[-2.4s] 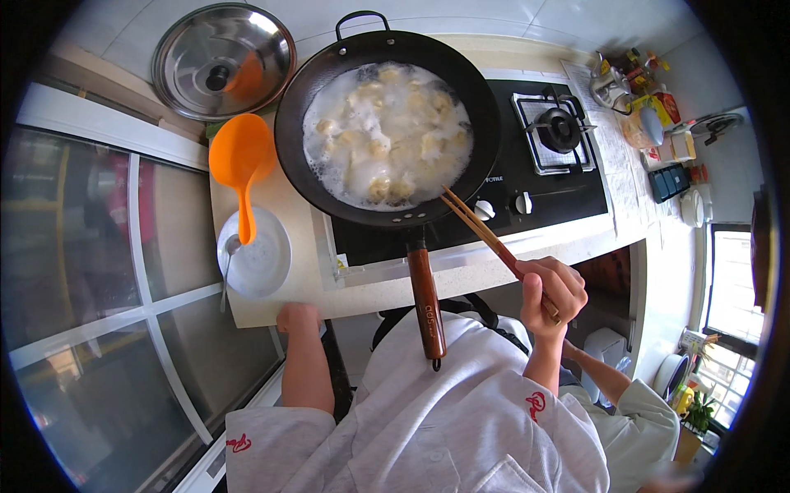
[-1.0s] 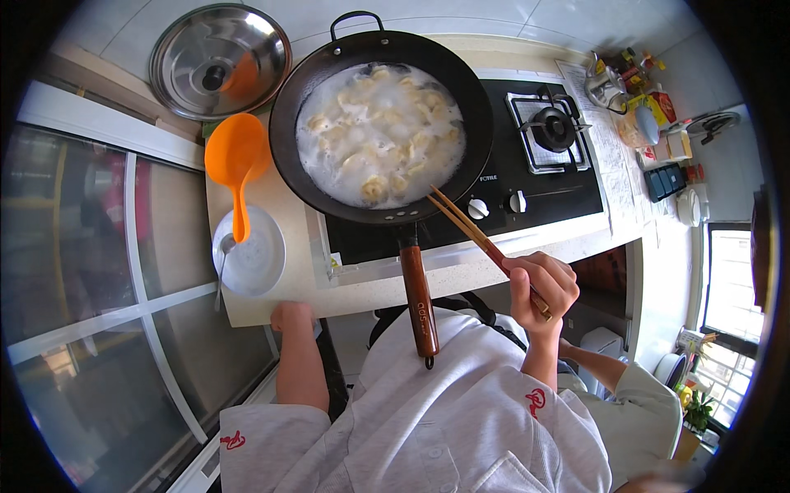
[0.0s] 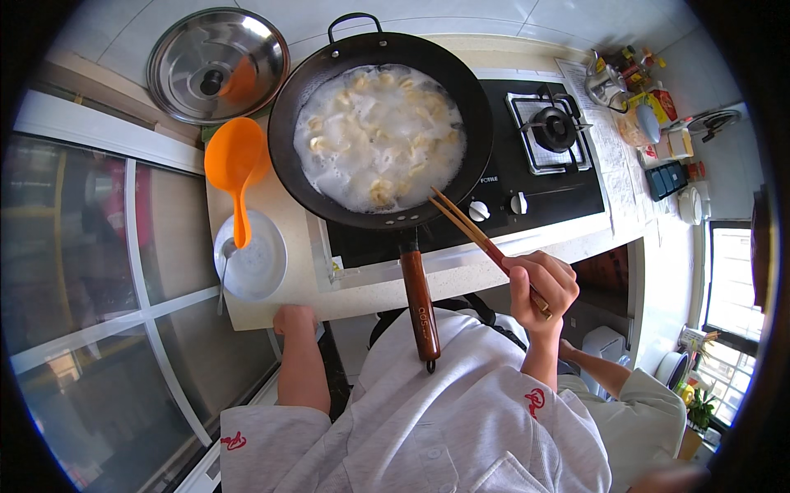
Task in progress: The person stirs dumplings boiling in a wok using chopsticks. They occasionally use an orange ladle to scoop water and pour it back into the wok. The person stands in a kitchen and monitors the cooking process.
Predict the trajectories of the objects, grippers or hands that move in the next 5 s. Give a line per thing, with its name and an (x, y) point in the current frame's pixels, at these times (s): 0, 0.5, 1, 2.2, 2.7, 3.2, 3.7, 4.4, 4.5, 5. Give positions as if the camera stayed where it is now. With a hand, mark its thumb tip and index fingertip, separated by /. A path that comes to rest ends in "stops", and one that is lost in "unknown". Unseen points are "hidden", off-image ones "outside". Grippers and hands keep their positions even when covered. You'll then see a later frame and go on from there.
pair of wooden chopsticks: (488, 246) (449, 216) (380, 186) (408, 148) (511, 182) (471, 180) (486, 188) (488, 153) (505, 153) (501, 171)
pale dumpling: hidden hidden hidden hidden hidden hidden hidden (439, 156) (456, 162) (435, 190)
left hand: (308, 331)/(302, 325) (301, 332)/(299, 327) (309, 328)/(307, 322) (309, 309)/(304, 309) (304, 319)/(299, 321) (306, 322)/(299, 321) (304, 318)/(301, 321) (303, 318)/(299, 320) (306, 322)/(302, 322) (307, 319)/(305, 318)
right hand: (513, 261)/(509, 263) (458, 222)/(459, 220) (366, 194)/(385, 190) (395, 130)/(410, 139) (527, 162)/(525, 177) (473, 159)/(474, 176) (513, 160)/(499, 179) (491, 121)/(497, 142) (512, 115)/(511, 141) (531, 126)/(515, 157)

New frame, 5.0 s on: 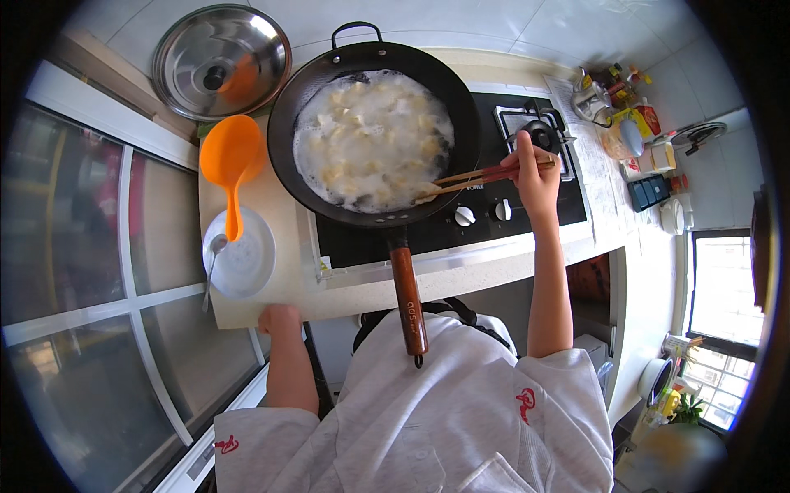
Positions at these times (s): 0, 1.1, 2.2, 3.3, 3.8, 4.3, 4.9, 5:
pair of wooden chopsticks: (489, 175) (474, 194) (439, 209) (467, 251) (468, 258) (480, 258) (489, 258) (490, 255)
pale dumpling: (426, 191) (401, 206) (371, 209) hidden hidden hidden hidden hidden
right hand: (519, 133)/(502, 163) (511, 149)/(491, 182) (464, 175)/(453, 203) (498, 250)/(489, 262) (502, 271)/(486, 273) (512, 273)/(498, 275) (522, 276)/(508, 274) (524, 277)/(511, 275)

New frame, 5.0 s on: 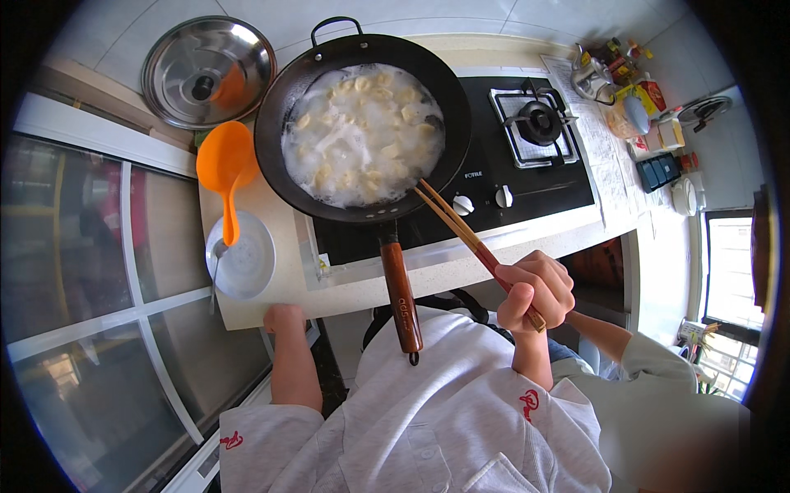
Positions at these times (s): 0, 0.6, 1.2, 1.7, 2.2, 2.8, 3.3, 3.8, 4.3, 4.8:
pair of wooden chopsticks: (476, 248) (474, 253) (460, 254) stops
right hand: (513, 271)/(501, 269) (499, 268)/(493, 270) (485, 268)/(484, 273) (483, 270)/(481, 274) (482, 268)/(481, 274) (484, 270)/(482, 276) (486, 267)/(480, 274) (492, 288)/(482, 276) (498, 287)/(487, 275) (499, 272)/(486, 273)

